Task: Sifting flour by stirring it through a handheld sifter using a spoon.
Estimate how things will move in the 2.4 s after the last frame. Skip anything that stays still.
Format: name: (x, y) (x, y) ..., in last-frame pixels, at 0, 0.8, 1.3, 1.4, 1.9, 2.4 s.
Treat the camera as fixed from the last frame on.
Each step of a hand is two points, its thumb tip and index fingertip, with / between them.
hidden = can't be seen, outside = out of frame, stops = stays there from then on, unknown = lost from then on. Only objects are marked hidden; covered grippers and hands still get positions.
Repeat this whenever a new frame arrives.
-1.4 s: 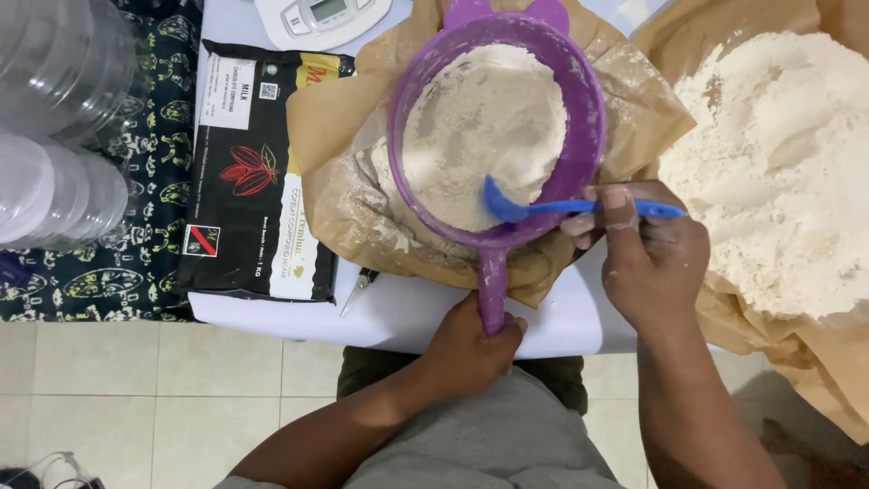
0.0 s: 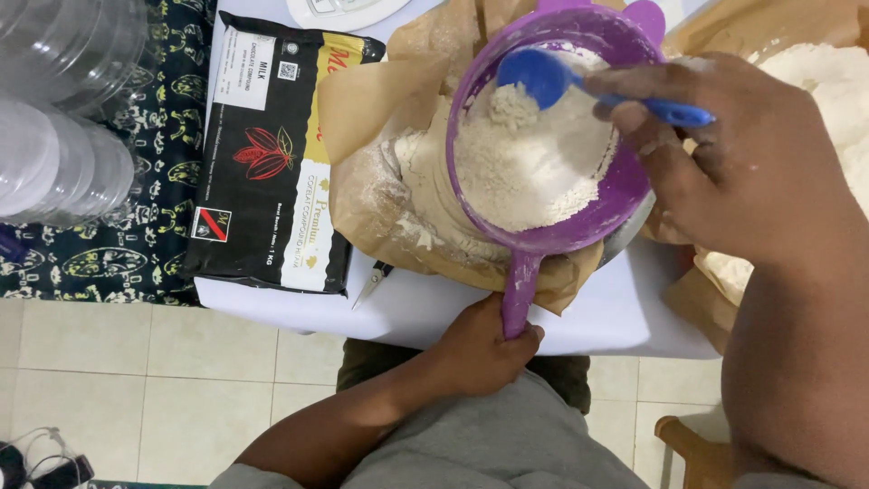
blue plastic spoon: (604, 95) (650, 110) (624, 119) (608, 111) (563, 196) (621, 174)
right hand: (621, 117)/(589, 84) (664, 146)/(651, 114) (653, 119)/(632, 112) (630, 110)/(614, 104) (593, 218)/(561, 197) (654, 199)/(627, 177)

